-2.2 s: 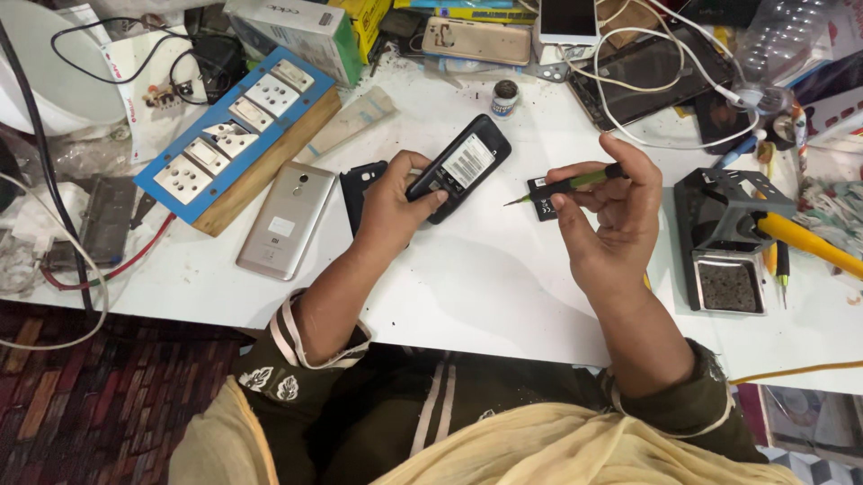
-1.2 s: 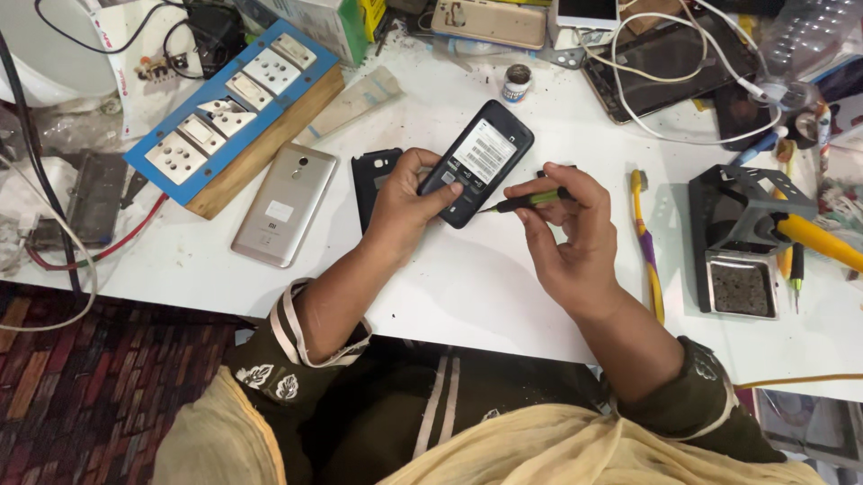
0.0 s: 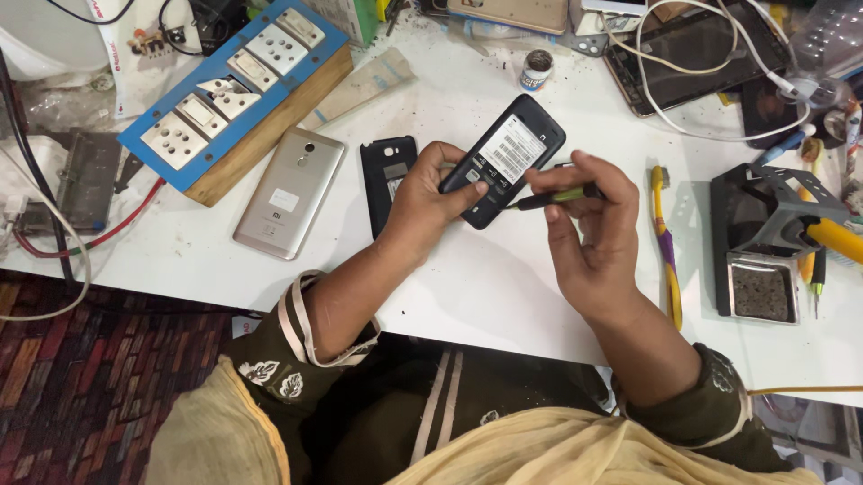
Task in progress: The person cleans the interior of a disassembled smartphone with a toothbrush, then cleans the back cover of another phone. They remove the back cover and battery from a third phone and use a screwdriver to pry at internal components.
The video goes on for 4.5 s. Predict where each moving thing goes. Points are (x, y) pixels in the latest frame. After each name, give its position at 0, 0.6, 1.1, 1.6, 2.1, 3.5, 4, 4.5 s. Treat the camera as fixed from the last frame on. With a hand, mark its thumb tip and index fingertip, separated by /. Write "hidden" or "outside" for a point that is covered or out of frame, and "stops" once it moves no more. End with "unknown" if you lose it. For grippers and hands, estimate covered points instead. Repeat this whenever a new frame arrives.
black smartphone with exposed back: (503, 160) (506, 161) (507, 163) (506, 164) (511, 168) (501, 162) (493, 188) (496, 190)
green and black screwdriver: (553, 197) (557, 195) (549, 199) (548, 199) (611, 193) (556, 200) (535, 198) (535, 203)
black phone back cover: (388, 183) (388, 183) (388, 183) (388, 183) (388, 183) (388, 183) (373, 185) (370, 184)
left hand: (485, 186)/(473, 165) (486, 187)/(475, 168) (488, 189)/(477, 170) (485, 190)/(474, 170) (479, 199)/(471, 180) (482, 186)/(468, 169) (470, 203)/(454, 178) (473, 247)/(469, 174)
right hand: (544, 212)/(578, 160) (547, 209)/(584, 151) (537, 214)/(576, 155) (545, 207)/(567, 161) (605, 198)/(678, 159) (550, 210)/(587, 164) (529, 209)/(547, 165) (529, 211)/(551, 168)

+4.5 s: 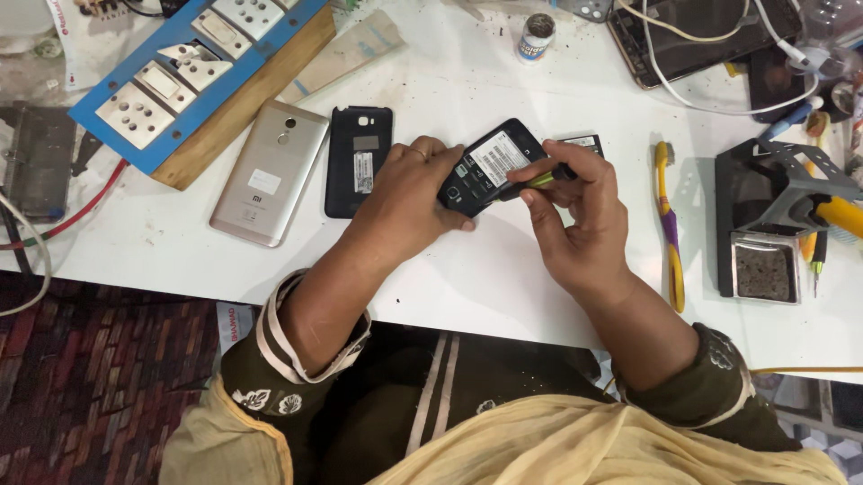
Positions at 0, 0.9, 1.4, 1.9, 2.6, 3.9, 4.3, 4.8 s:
green and black screwdriver: (534, 182) (533, 178) (522, 175) (519, 158) (518, 163) (519, 157) stops
left hand: (468, 229)/(463, 152) (472, 234)/(462, 154) (473, 232)/(464, 156) (479, 226)/(463, 157) (477, 232)/(457, 154) (462, 204)/(475, 157) stops
right hand: (528, 190)/(553, 145) (529, 189)/(547, 141) (494, 192)/(530, 135) (494, 177)/(521, 117) (502, 185)/(524, 111) (515, 179)/(529, 115) (518, 178)/(537, 111) (511, 180)/(530, 112)

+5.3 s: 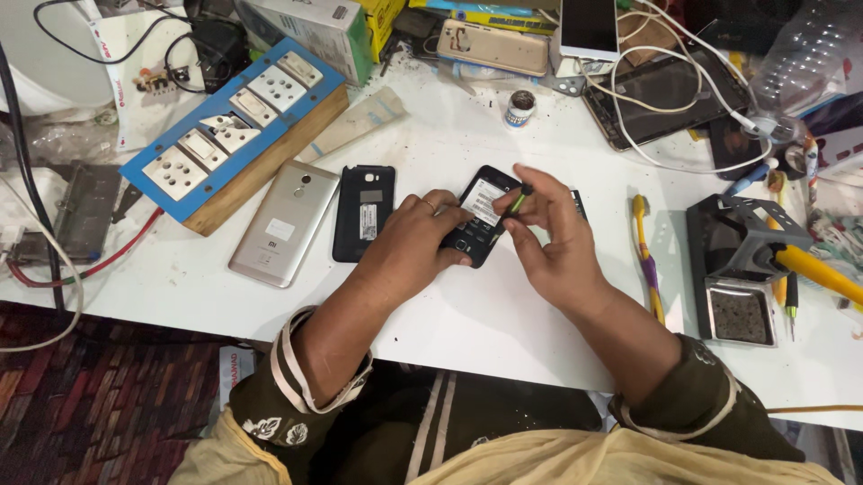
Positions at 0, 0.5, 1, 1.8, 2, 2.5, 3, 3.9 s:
green and black screwdriver: (514, 206) (520, 203) (515, 203) (511, 218) stops
right hand: (507, 225)/(518, 169) (511, 223)/(527, 164) (509, 223)/(519, 160) (501, 238)/(513, 179) (502, 239)/(513, 179) (497, 244)/(504, 188) stops

